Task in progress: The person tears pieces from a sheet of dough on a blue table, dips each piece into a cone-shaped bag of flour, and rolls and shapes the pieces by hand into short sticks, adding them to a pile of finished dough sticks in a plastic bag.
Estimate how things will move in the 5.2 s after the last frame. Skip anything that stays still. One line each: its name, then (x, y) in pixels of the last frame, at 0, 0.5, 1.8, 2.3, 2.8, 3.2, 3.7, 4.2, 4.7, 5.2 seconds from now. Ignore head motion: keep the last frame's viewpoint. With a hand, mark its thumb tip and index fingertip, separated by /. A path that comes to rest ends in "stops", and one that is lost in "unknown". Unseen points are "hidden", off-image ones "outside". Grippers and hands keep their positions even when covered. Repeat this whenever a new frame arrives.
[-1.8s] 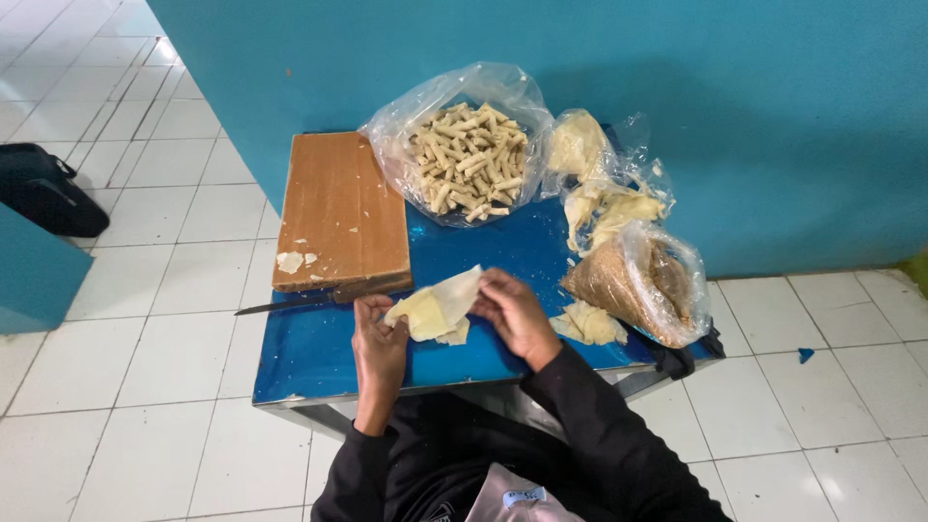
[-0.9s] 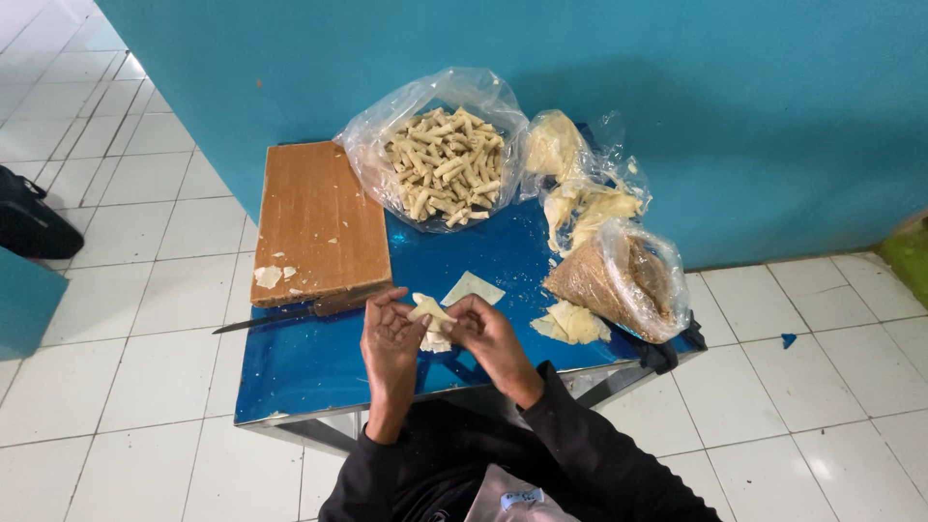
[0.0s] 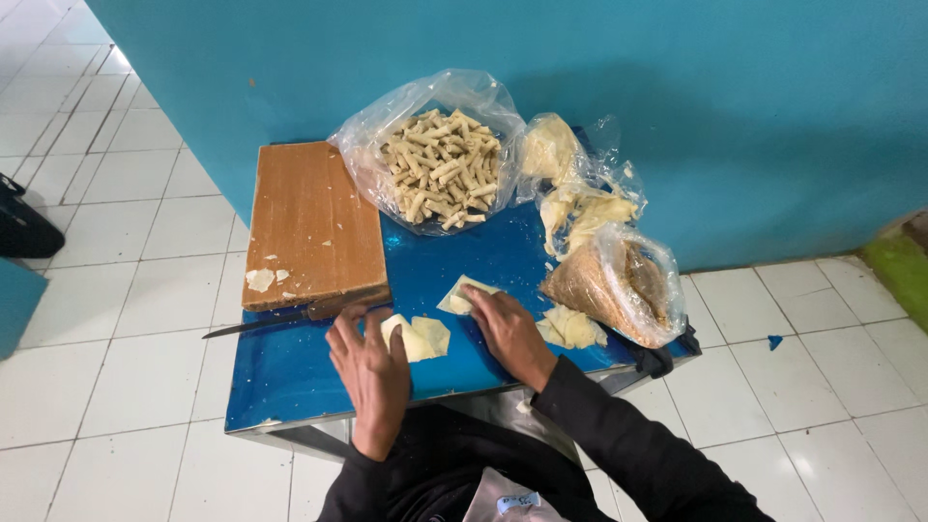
small stack of dough wrappers: (418, 338) (383, 337) stops
left hand: (397, 332)/(385, 314) (450, 316)/(444, 303) (458, 315)/(441, 287) (456, 309)/(442, 281) (455, 310)/(439, 282) (455, 318)/(442, 283) (452, 318)/(439, 284) (452, 318)/(439, 283) (449, 316)/(436, 281) (447, 312)/(431, 277)
right hand: (473, 312)/(465, 285) (475, 332)/(450, 300) (471, 302)/(471, 259) (468, 298)/(464, 252) (576, 225)/(575, 222) (571, 243)/(564, 239) (499, 307)/(464, 295) (494, 305)/(459, 283) (511, 295)/(481, 274) (655, 300)/(642, 307)

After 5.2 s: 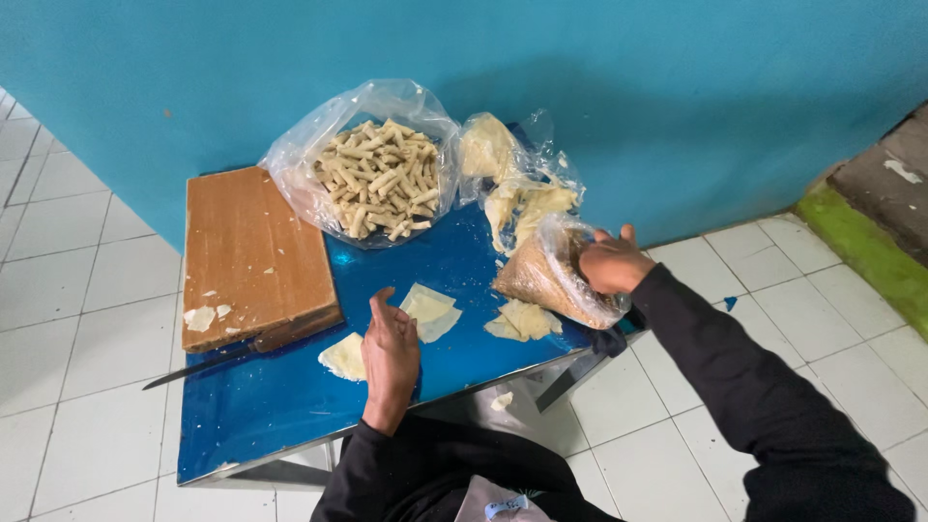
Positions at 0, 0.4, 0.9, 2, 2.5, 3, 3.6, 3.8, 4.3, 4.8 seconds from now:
left hand: (410, 322)/(389, 289) (414, 329)/(387, 290) (401, 331)/(378, 291) (404, 330)/(388, 293) (413, 328)/(394, 289) (431, 344)/(418, 299) (437, 347)/(429, 312) (434, 340)/(431, 318) (420, 315)/(428, 312) (426, 321)/(420, 311)
right hand: (611, 280)/(601, 288) (611, 282)/(608, 288) (431, 320)/(435, 314) (484, 346)/(471, 338) (462, 318)/(467, 313) (465, 315)/(468, 314) (447, 331)/(442, 320) (444, 316)/(446, 312) (441, 325)/(439, 315) (435, 322)/(437, 314)

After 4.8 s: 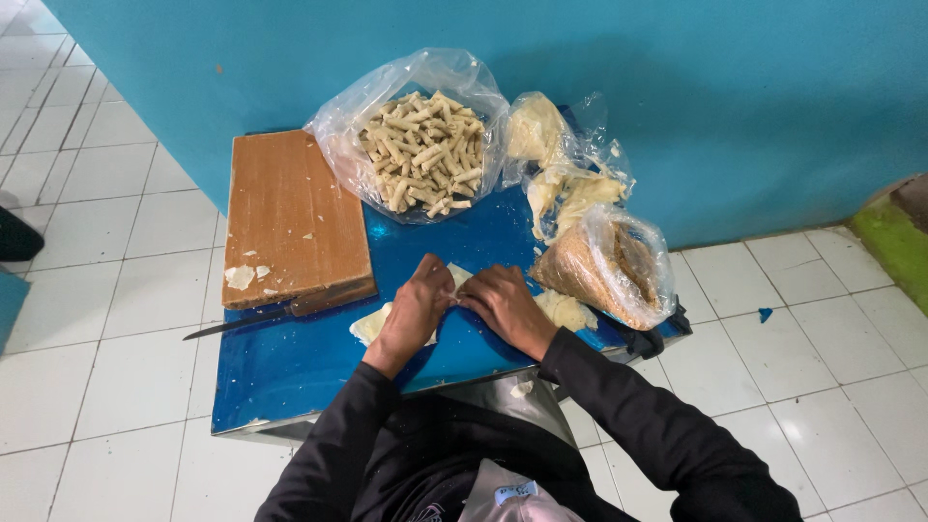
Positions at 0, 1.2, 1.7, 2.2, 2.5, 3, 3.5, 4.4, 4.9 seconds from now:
thin pale dough wrapper: (458, 284) (448, 274) (474, 256) hidden hidden hidden hidden hidden hidden
left hand: (453, 301)/(447, 291) (438, 297)/(428, 283) (440, 294)/(432, 285) (439, 282)/(435, 283) (445, 285)/(438, 268) (447, 292)/(432, 269) (435, 308)/(421, 273) (448, 322)/(436, 287) (446, 316)/(441, 289)
right hand: (461, 303)/(464, 296) (477, 281)/(456, 257) (490, 254)/(475, 242) (542, 144)/(536, 139) (633, 260)/(617, 261) (644, 278)/(632, 286) (552, 259)/(555, 258) (505, 320)/(467, 298) (480, 299)/(482, 292)

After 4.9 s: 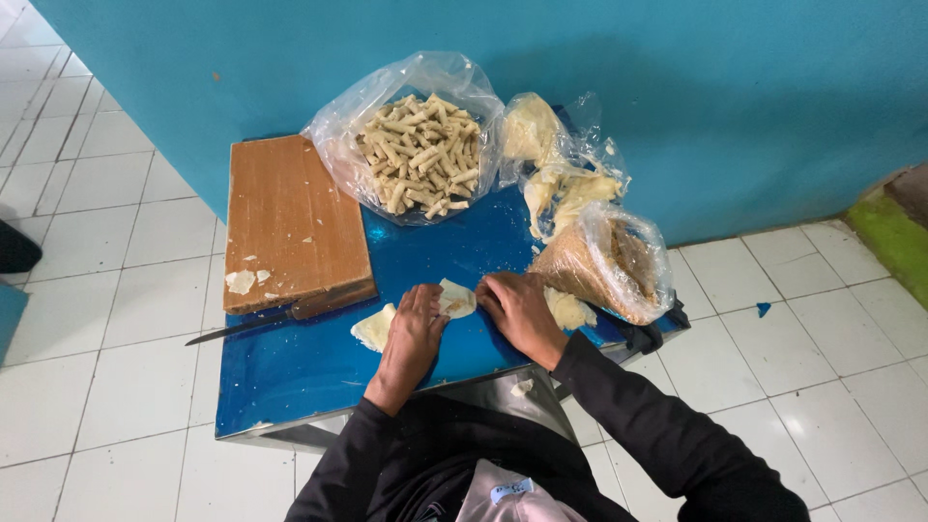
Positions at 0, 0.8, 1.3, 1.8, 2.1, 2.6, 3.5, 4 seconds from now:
thin pale dough wrapper: (455, 299) (453, 294) (447, 295) (446, 288) (446, 288) (438, 283) hidden hidden
small stack of dough wrappers: (373, 329) (373, 329) (373, 329) (373, 329) (373, 329) (373, 329) (404, 326) (419, 332)
left hand: (447, 316)/(441, 289) (442, 293)/(444, 291) (450, 309)/(447, 300) (436, 294)/(436, 294) (440, 298)/(437, 292) (410, 301)/(406, 291) (379, 325)/(365, 310) (379, 311)/(375, 288)
right hand: (480, 299)/(482, 292) (461, 289)/(464, 289) (456, 306)/(459, 297) (452, 298)/(455, 291) (454, 299)/(457, 291) (465, 293)/(445, 275) (421, 148)/(413, 131) (421, 301)/(418, 295)

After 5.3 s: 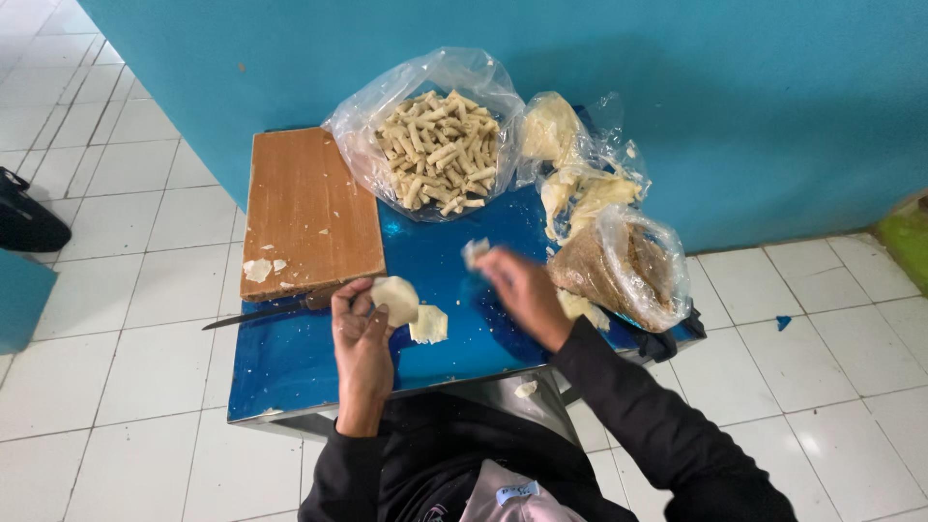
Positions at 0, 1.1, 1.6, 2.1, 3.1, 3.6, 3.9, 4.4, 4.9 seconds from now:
thin pale dough wrapper: (476, 254) (469, 273) stops
thin pale dough wrapper: (393, 300) (470, 292) stops
left hand: (384, 308)/(368, 283) (462, 305)/(439, 258) (462, 307)/(435, 260) (465, 307)/(435, 259) (460, 305)/(436, 261) (461, 306)/(438, 261) (461, 306)/(437, 262) (454, 306)/(431, 261) (449, 303)/(430, 258)
right hand: (484, 274)/(480, 263) (482, 292)/(481, 269) (561, 221)/(555, 228) (586, 220)/(561, 215) (503, 285)/(484, 270) (502, 292)/(462, 271) (504, 272)/(464, 258) (609, 230)/(584, 235) (667, 290)/(660, 295)

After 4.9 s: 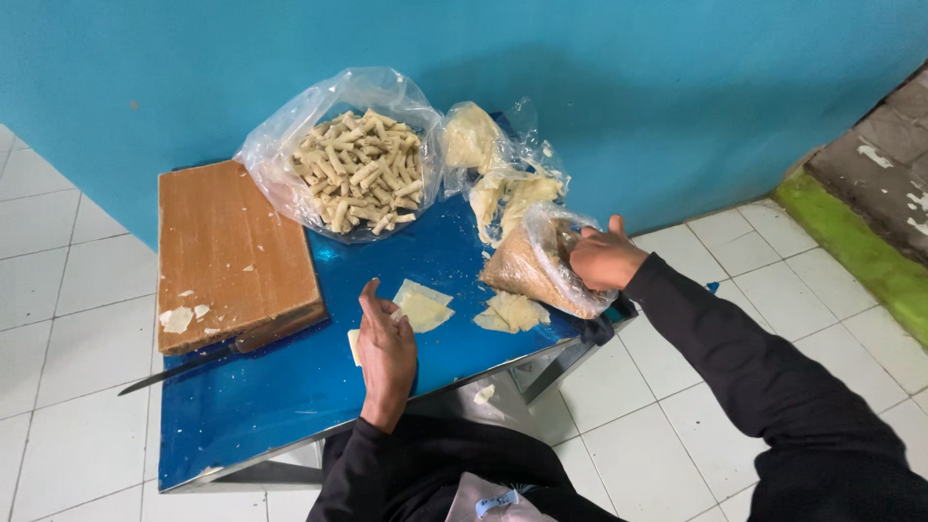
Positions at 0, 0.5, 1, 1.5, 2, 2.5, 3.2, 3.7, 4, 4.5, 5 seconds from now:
left hand: (400, 321)/(372, 279) (398, 322)/(371, 278) (411, 316)/(387, 275) (421, 330)/(407, 287) (423, 331)/(413, 302) (424, 332)/(418, 309) (422, 319)/(420, 313) (413, 308)/(416, 308) (423, 313)/(417, 311) (419, 303)/(416, 303) (414, 307)/(412, 302)
right hand: (606, 275)/(601, 280) (572, 249)/(575, 258) (429, 318)/(417, 313) (478, 327)/(449, 309) (453, 313)/(457, 300) (449, 310)/(444, 301) (435, 297)/(437, 295) (434, 317)/(432, 309) (429, 314)/(432, 307) (429, 307)/(428, 300) (442, 314)/(429, 298)

